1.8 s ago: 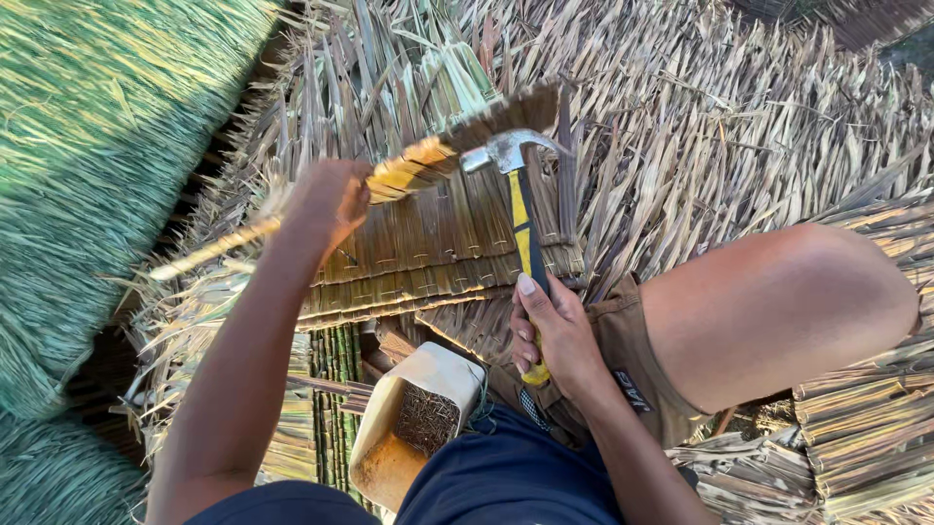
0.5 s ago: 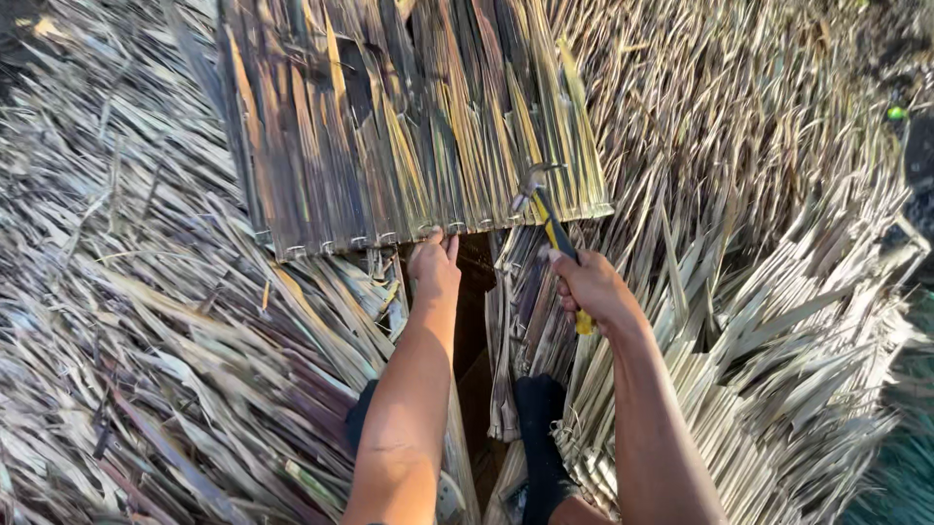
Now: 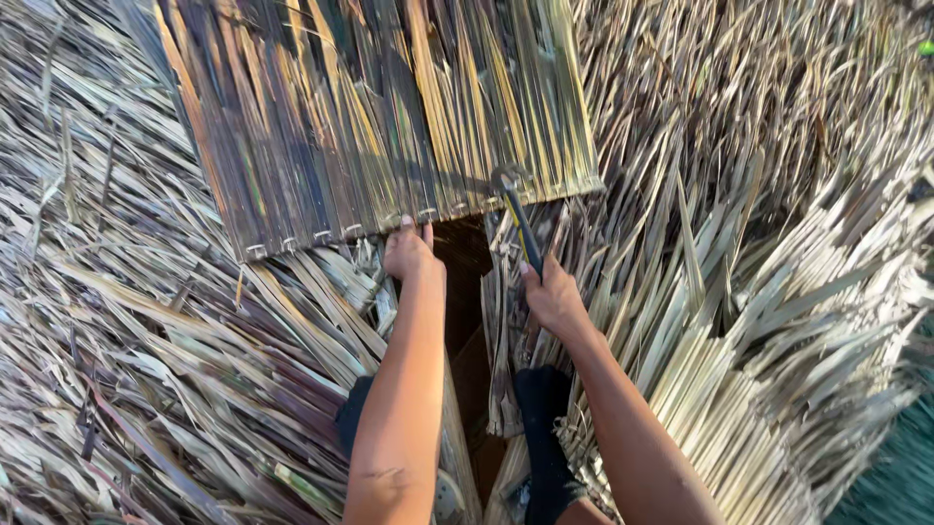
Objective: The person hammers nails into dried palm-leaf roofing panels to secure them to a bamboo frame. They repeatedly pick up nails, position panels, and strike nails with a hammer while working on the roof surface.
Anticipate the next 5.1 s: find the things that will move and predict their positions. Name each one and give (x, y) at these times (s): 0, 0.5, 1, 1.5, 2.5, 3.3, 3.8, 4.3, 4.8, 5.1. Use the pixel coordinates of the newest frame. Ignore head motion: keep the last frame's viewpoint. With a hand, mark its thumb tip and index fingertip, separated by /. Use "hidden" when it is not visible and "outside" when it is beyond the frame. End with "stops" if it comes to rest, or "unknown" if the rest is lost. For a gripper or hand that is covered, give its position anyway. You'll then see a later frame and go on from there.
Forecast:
claw hammer with yellow and black handle: (525, 238) (540, 237) (548, 225) (551, 229) (557, 244) (565, 221) (620, 220) (518, 260) outside hidden
brown stitched palm-leaf panel: (382, 109) (405, 103) (409, 95) (400, 118) stops
left hand: (406, 220)/(406, 224) (482, 200)/(483, 191) (503, 190)/(507, 189) (502, 190)/(505, 189) (479, 198)/(477, 203) (479, 197)/(470, 208) (483, 194)/(472, 207) (455, 223)/(460, 228) outside unknown
right hand: (526, 266)/(544, 274) (539, 260)/(550, 264) (548, 249)/(556, 260) (549, 252)/(555, 276) (555, 273)/(563, 297) (567, 261)/(561, 272) (579, 270)/(560, 276) (516, 272)/(521, 300) outside unknown

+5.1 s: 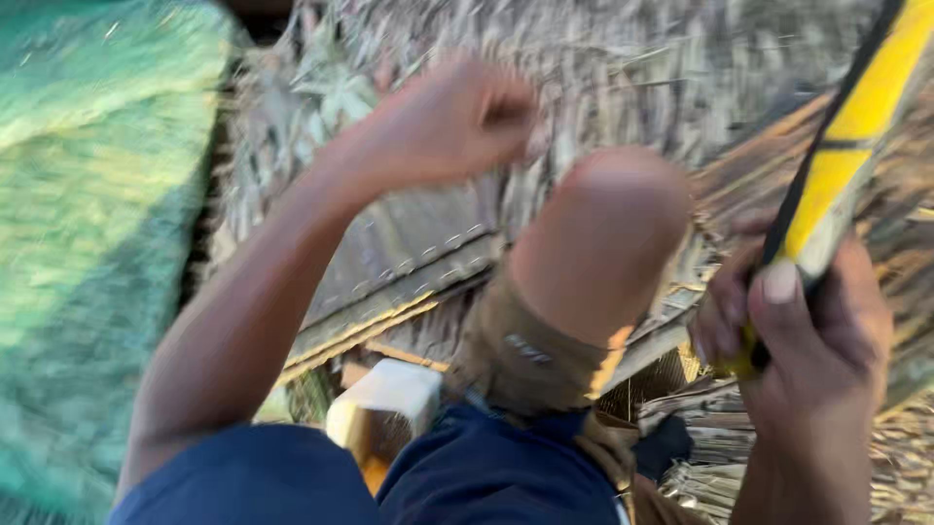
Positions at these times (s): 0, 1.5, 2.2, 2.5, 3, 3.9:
claw hammer with yellow and black handle: (835, 168) (855, 165) (745, 285) (755, 304) (752, 272) (743, 305)
left hand: (511, 139)/(498, 147) (635, 247)/(631, 243) (714, 243)/(719, 238) (726, 251)/(732, 251) (727, 248)/(732, 248) (683, 217)/(675, 215)
right hand: (764, 268)/(740, 226) (843, 237)/(798, 241) (731, 303)/(731, 318) (741, 316)/(727, 333) (737, 286)/(735, 302) (728, 311)/(731, 328)

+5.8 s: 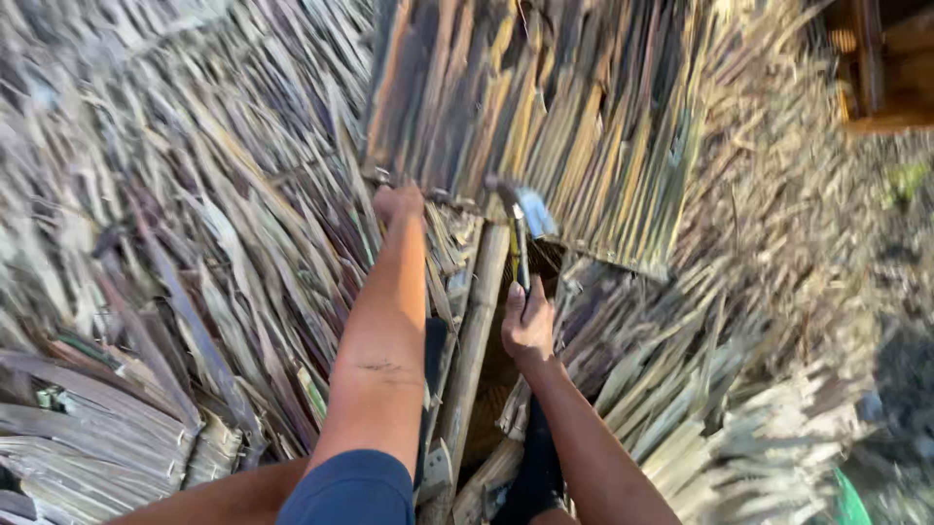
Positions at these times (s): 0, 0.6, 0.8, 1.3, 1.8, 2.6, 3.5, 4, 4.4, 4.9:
claw hammer with yellow and black handle: (521, 260) (455, 270) outside outside outside outside hidden (816, 246) (679, 302) (661, 306)
greenish-tan stitched palm-leaf panel: hidden hidden (143, 389) (143, 389) (143, 389) (97, 496) outside (511, 22) (539, 148) (576, 154)
left hand: (397, 208)/(387, 194) (190, 137)/(212, 149) outside outside outside outside outside (453, 118)/(445, 111) (512, 216)/(511, 214) (523, 220)/(521, 221)
right hand: (515, 282)/(524, 283) (463, 336)/(462, 336) outside outside outside outside unknown

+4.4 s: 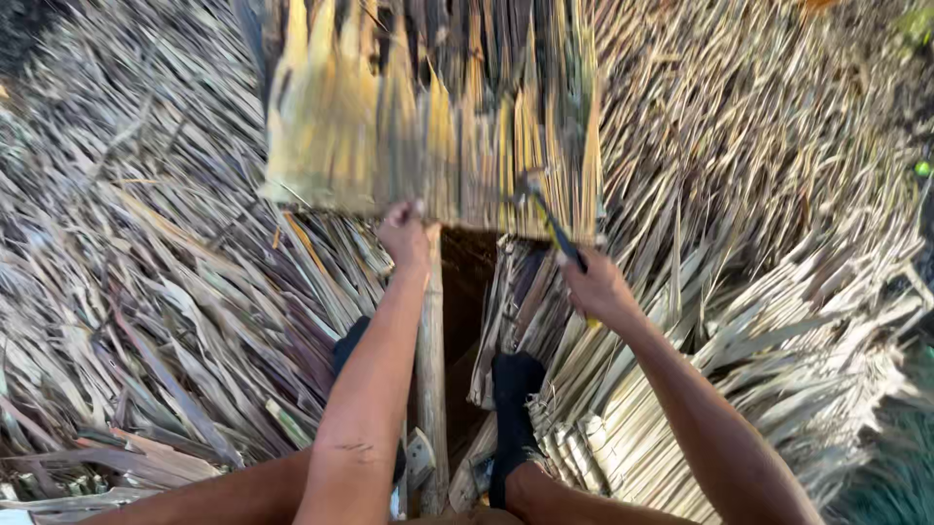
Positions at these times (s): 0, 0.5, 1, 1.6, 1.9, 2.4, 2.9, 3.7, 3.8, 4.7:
claw hammer with yellow and black handle: (560, 238) (558, 248) (569, 245) (571, 245) (569, 238) (574, 243) (598, 258) (739, 285) (610, 267) (589, 263)
greenish-tan stitched palm-leaf panel: (430, 139) (459, 127) (510, 78) stops
left hand: (421, 204)/(421, 203) (435, 205)/(435, 207) (520, 202)/(521, 198) (529, 200)/(531, 199) (527, 197)/(532, 197) (503, 209)/(490, 213) (504, 201)/(488, 210) (503, 205)/(496, 217) (505, 208)/(501, 220) (532, 337)/(529, 337)
right hand: (564, 262)/(565, 265) (561, 267)/(571, 281) (567, 265)/(577, 279) (573, 269)/(586, 271) (577, 267)/(582, 288) (577, 258)/(582, 281) (590, 280)/(586, 290) (643, 248)/(633, 256) (594, 248)/(592, 256) (597, 288)/(605, 290)

